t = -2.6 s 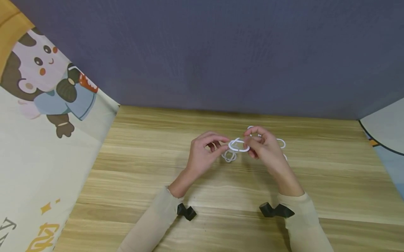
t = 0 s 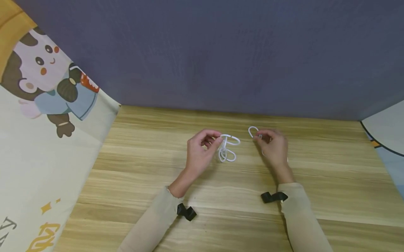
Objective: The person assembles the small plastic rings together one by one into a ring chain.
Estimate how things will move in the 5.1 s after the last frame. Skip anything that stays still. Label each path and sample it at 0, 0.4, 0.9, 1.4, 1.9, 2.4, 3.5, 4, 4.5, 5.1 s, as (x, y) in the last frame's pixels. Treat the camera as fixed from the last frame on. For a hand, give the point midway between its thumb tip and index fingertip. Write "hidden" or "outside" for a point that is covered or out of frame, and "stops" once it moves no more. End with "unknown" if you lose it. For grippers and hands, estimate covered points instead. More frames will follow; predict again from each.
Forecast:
white plastic ring: (254, 132) (254, 132) (254, 136) (258, 130) (259, 127) (255, 128) (248, 124) (241, 127) (242, 128) (244, 132)
right hand: (259, 136) (258, 138) (258, 141) (262, 135) (266, 132) (265, 131) (258, 130) (250, 133) (251, 134) (253, 132)

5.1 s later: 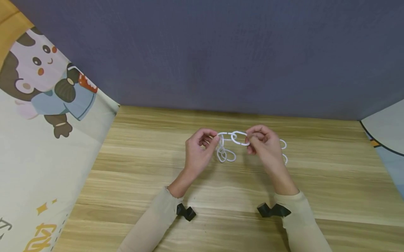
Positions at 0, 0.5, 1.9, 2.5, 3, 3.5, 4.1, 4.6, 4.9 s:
white plastic ring chain: (226, 148) (226, 148) (230, 155) (227, 158) (226, 157) (226, 156) (223, 158) (224, 158) (222, 161)
white plastic ring: (241, 138) (242, 140) (238, 147) (233, 146) (231, 143) (225, 144) (222, 146) (222, 145) (221, 149)
left hand: (219, 136) (220, 136) (229, 148) (225, 148) (223, 146) (219, 146) (215, 148) (216, 148) (214, 151)
right hand: (251, 136) (253, 133) (249, 138) (248, 138) (264, 137) (278, 137) (277, 141) (267, 137) (266, 142)

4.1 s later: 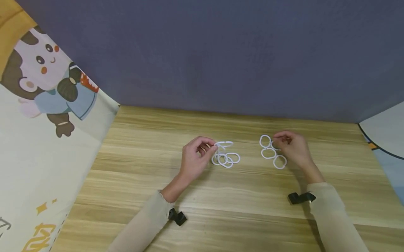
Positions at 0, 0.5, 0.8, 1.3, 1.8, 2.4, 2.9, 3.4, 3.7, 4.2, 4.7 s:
white plastic ring: (265, 141) (265, 141) (265, 144) (262, 140) (261, 139) (255, 141) (245, 137) (236, 140) (234, 138) (236, 142) (241, 146)
right hand: (277, 139) (268, 136) (266, 140) (266, 136) (268, 134) (264, 140) (253, 140) (243, 145) (242, 143) (244, 144) (249, 142)

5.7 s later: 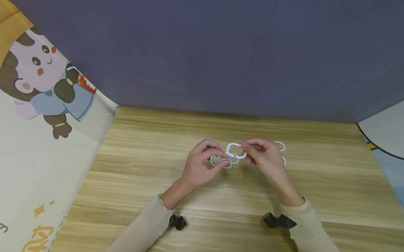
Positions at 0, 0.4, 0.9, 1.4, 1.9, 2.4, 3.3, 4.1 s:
white plastic ring: (237, 150) (235, 152) (232, 154) (229, 153) (227, 150) stops
left hand: (229, 160) (229, 157) (227, 155) (223, 151) stops
right hand: (244, 146) (242, 147) (239, 150) (241, 150) (257, 145) (273, 142) (287, 146) (286, 145)

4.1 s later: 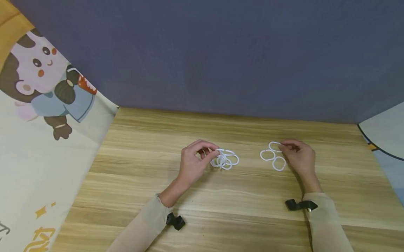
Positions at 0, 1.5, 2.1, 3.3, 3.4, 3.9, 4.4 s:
white plastic ring: (276, 147) (285, 134) (272, 130) (241, 151) (240, 150) (236, 151) (236, 156)
right hand: (285, 146) (291, 134) (279, 134) (250, 157) (248, 157) (243, 159) (244, 160)

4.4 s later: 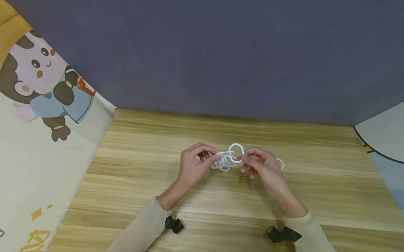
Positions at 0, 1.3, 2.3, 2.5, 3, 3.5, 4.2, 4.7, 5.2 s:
white plastic ring: (236, 153) (238, 157) (235, 161) (234, 160) (229, 152) stops
right hand: (244, 159) (247, 150) (243, 157) (243, 156) (257, 145) (272, 139) (274, 145) (277, 144) (277, 151)

